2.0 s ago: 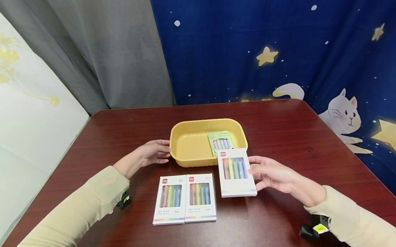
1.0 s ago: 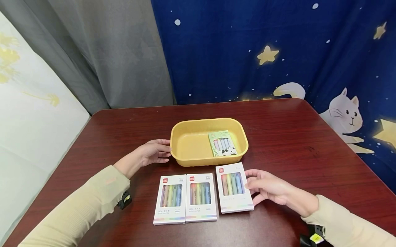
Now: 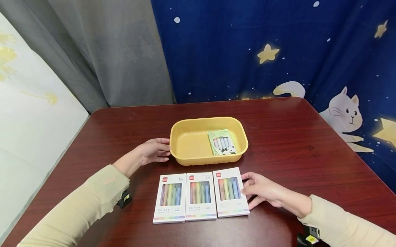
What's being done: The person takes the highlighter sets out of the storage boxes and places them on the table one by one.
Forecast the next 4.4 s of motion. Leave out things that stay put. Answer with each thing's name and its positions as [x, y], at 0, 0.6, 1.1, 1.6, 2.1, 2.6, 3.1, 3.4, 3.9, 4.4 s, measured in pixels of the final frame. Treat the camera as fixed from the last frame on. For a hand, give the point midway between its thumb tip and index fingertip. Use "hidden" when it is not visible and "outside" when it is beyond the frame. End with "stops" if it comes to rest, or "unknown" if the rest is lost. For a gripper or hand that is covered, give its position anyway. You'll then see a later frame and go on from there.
green panda box of highlighters: [222, 142] [222, 142] [222, 142] [222, 142] [222, 142] [222, 142] [221, 143] [218, 143] [210, 144] [201, 145]
right hand: [237, 187] [236, 187] [235, 186] [236, 179] [231, 146] [221, 128] [218, 129] [215, 131] [209, 132] [202, 132]

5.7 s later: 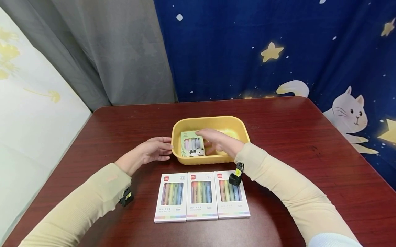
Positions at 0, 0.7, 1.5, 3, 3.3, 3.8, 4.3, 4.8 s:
green panda box of highlighters: [192, 143] [192, 142] [190, 140] [200, 132] [205, 130] [217, 127] [230, 129] [241, 136]
right hand: [192, 133] [197, 133] [189, 141] [207, 129] [213, 128] [225, 126] [237, 129] [247, 136]

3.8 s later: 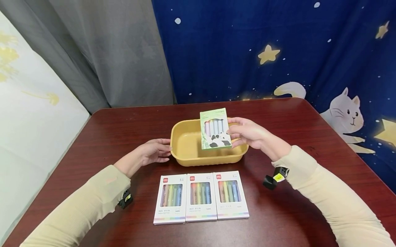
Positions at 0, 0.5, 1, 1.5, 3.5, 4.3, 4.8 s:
green panda box of highlighters: [215, 128] [228, 130] [239, 136] [249, 145] [264, 185] [260, 191] hidden
right hand: [223, 127] [235, 130] [245, 136] [255, 145] [272, 185] [268, 189] unknown

